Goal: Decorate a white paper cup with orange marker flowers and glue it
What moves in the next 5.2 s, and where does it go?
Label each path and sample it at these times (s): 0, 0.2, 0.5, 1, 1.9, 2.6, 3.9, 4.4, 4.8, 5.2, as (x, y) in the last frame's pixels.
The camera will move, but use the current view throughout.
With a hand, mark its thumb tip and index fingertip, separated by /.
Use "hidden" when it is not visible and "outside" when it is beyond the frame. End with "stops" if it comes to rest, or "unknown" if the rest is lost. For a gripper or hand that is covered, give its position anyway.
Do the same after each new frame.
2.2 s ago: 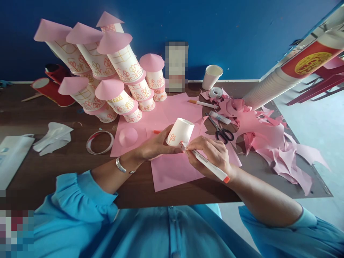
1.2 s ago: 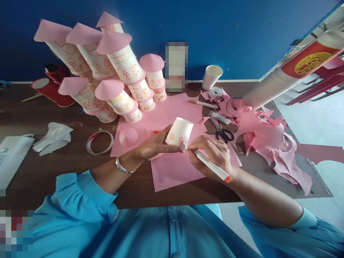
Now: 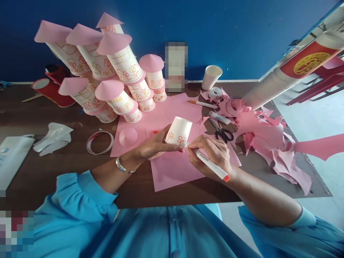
white paper cup with orange flowers: (179, 132) (179, 132) (178, 132) (180, 132) (175, 125) (178, 130) stops
left hand: (182, 149)/(185, 128) (182, 148)/(185, 130) (182, 149)/(184, 130) (184, 150)/(185, 130) (174, 139)/(180, 125) (182, 146)/(185, 132) (183, 149)/(185, 135) stops
right hand: (192, 146)/(190, 151) (192, 145)/(191, 150) (191, 146)/(190, 152) (189, 147)/(189, 152) (194, 147)/(195, 146) (188, 149)/(189, 148) (185, 150)/(186, 152) stops

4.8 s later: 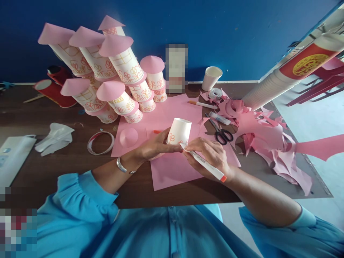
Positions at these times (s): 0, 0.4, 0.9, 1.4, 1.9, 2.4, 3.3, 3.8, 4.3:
right hand: (185, 151)/(186, 152) (185, 151)/(186, 152) (186, 150)/(187, 152) (188, 147)/(190, 153) (191, 145)/(190, 150) (190, 147)/(190, 152) (192, 146)/(192, 151) (189, 147)/(189, 153) (190, 148)/(190, 153)

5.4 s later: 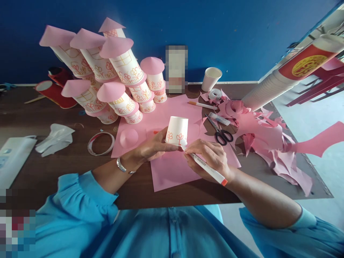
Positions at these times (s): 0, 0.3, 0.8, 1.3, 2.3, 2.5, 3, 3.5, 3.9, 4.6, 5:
white marker with orange end: (206, 167) (206, 167) (206, 167) (206, 167) (208, 166) (208, 166) (206, 167) (206, 167) (205, 167) (210, 168) (210, 160)
left hand: (179, 149)/(184, 134) (180, 149)/(184, 134) (180, 150)/(184, 135) (180, 150)/(184, 135) (180, 150)/(184, 136) (180, 150)/(184, 135) (181, 150)/(184, 133) (182, 151)/(185, 132) (183, 152)/(185, 135) (181, 150)/(185, 128) (175, 140)/(182, 124)
right hand: (186, 152)/(187, 155) (186, 152)/(187, 155) (187, 152)/(186, 154) (187, 151)/(186, 154) (189, 148)/(188, 152) (189, 148)/(189, 153) (187, 150)/(187, 155) (187, 150)/(187, 155) (187, 149)/(187, 155) (190, 152)/(189, 155) (191, 147)/(191, 145)

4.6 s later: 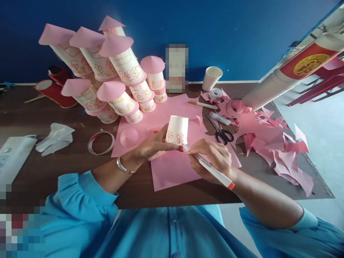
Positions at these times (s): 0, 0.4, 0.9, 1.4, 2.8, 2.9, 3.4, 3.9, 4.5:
white marker with orange end: (211, 168) (211, 160) (210, 165) (211, 163) (207, 163) (206, 164) (207, 166) stops
left hand: (181, 150)/(186, 127) (176, 139)/(182, 124) (181, 148)/(184, 128) (174, 141)/(180, 126) (178, 143)/(185, 129) (180, 148)/(186, 130) stops
right hand: (190, 152)/(189, 154) (192, 146)/(192, 145) (188, 153)/(189, 149) (189, 149)/(190, 149) (187, 150)/(187, 149) (186, 152)/(186, 150) (186, 153)/(186, 154) stops

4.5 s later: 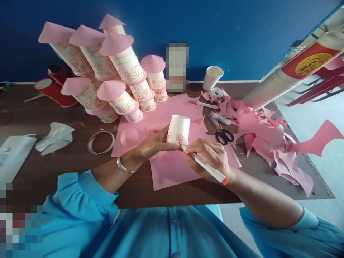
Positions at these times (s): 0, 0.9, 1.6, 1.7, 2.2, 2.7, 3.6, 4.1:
white marker with orange end: (207, 166) (207, 166) (211, 167) (214, 166) (210, 163) stops

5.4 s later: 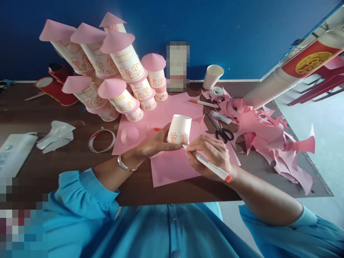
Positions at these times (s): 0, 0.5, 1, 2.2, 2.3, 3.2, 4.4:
white marker with orange end: (210, 165) (214, 161) (209, 164) (210, 162) (211, 162) (211, 165) (214, 158)
left hand: (183, 148)/(186, 126) (178, 142)/(185, 124) (179, 145)/(187, 125) (179, 143)/(186, 126) (179, 144)/(186, 126) (180, 146)/(186, 128) (175, 139)/(181, 127)
right hand: (189, 149)/(189, 154) (194, 147)/(194, 145) (189, 152)/(188, 150) (190, 147)/(189, 149) (191, 147)/(190, 149) (190, 148)/(189, 152) (194, 143)/(196, 141)

